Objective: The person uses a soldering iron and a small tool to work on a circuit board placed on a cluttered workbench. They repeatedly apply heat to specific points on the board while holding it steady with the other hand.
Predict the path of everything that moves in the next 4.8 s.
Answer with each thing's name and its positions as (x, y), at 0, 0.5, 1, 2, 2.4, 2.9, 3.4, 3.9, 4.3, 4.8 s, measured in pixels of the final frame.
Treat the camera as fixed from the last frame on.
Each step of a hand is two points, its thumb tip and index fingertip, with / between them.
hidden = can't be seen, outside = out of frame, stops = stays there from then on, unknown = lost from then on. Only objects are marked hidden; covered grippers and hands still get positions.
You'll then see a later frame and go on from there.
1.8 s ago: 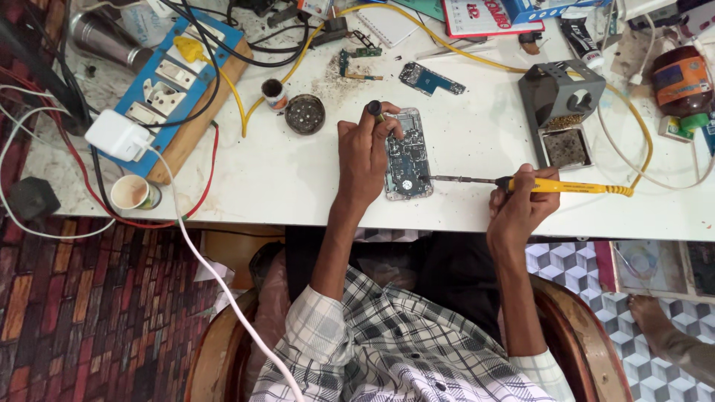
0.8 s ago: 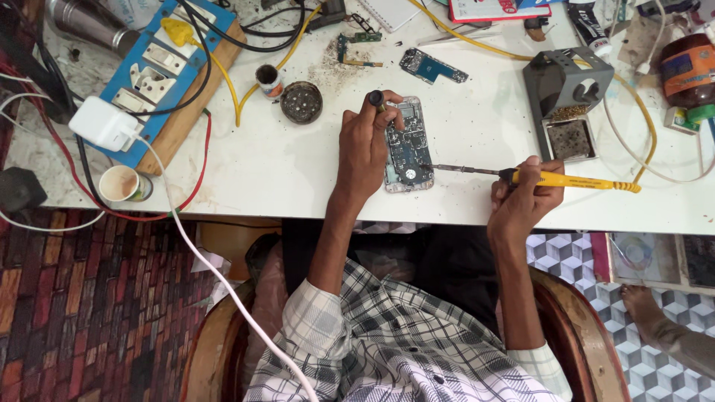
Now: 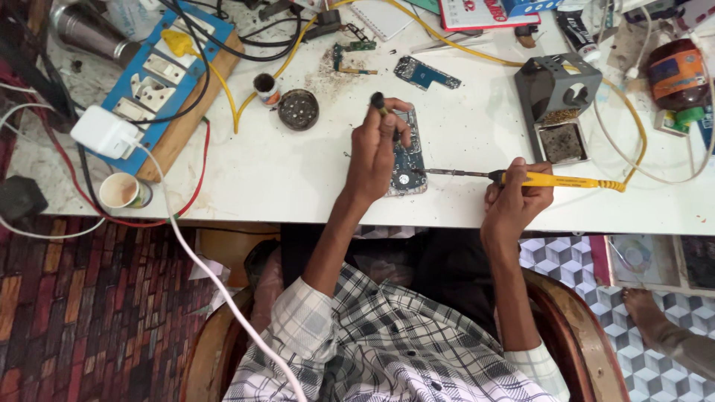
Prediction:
small black and green screwdriver: (383, 109) (396, 117) stops
left hand: (391, 111)/(409, 109) (400, 118)/(417, 112) (406, 119)/(421, 115) stops

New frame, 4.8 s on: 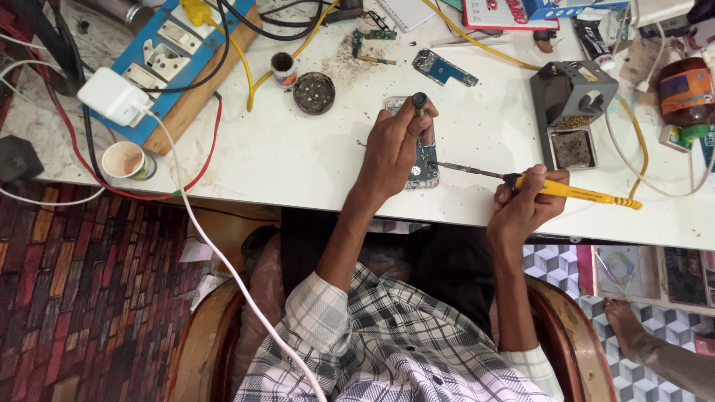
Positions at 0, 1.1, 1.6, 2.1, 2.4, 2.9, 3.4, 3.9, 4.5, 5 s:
yellow soldering iron: (544, 186) (541, 183) (542, 185) (547, 181) (550, 193) (552, 195) (560, 199) (568, 201) (569, 203) (562, 195)
small black and green screwdriver: (420, 108) (420, 109) (420, 108) (417, 108) (408, 101) (411, 117) (381, 140) (440, 134) (424, 139) (414, 137)
opened phone with exposed circuit board: (420, 148) (420, 148) (420, 148) (420, 148) (420, 148) (420, 148) (417, 138) (434, 143) (431, 169) (423, 152)
left hand: (426, 112)/(438, 115) (428, 112)/(438, 116) (428, 111)/(438, 118) (428, 112)/(434, 119) (419, 103)/(431, 104) (417, 120)/(433, 123) (378, 134)/(398, 129) (456, 161)/(447, 138) (425, 189)/(407, 125) (411, 147)/(402, 124)
right hand: (541, 165)/(534, 183) (538, 163)/(533, 179) (540, 164)/(532, 183) (557, 169)/(534, 168) (549, 176)/(533, 181) (556, 178)/(550, 185) (570, 183)/(556, 191) (585, 190)/(565, 201) (585, 192)/(564, 200) (573, 184)/(551, 184)

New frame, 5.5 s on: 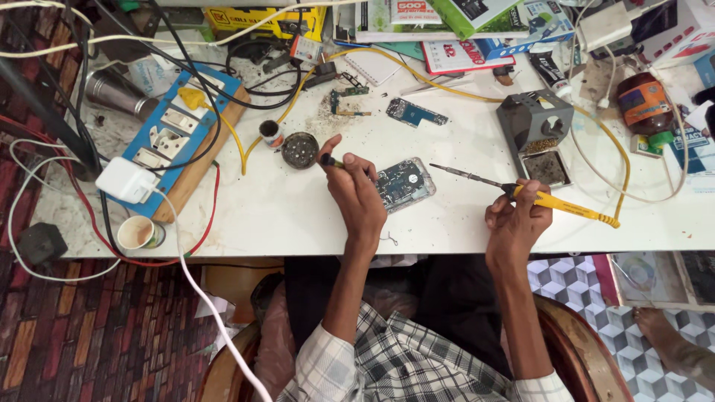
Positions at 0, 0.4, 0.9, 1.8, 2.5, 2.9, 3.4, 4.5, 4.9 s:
yellow soldering iron: (534, 198) (534, 201) (528, 197) (525, 198) stops
small black and green screwdriver: (338, 165) (366, 154) (380, 166) (385, 175) (358, 163) (372, 157) (381, 160) stops
left hand: (345, 155)/(342, 137) (380, 149)/(388, 170) (395, 161)/(379, 135) (400, 174)/(388, 150) (368, 162)/(361, 140) (386, 150)/(387, 138) (394, 159)/(398, 149) (396, 163)/(399, 155) (396, 166)/(399, 156)
right hand: (537, 185)/(520, 188) (532, 184)/(519, 191) (527, 182)/(513, 182) (522, 180)/(507, 192) (522, 181)/(511, 195) (514, 181)/(504, 193) stops

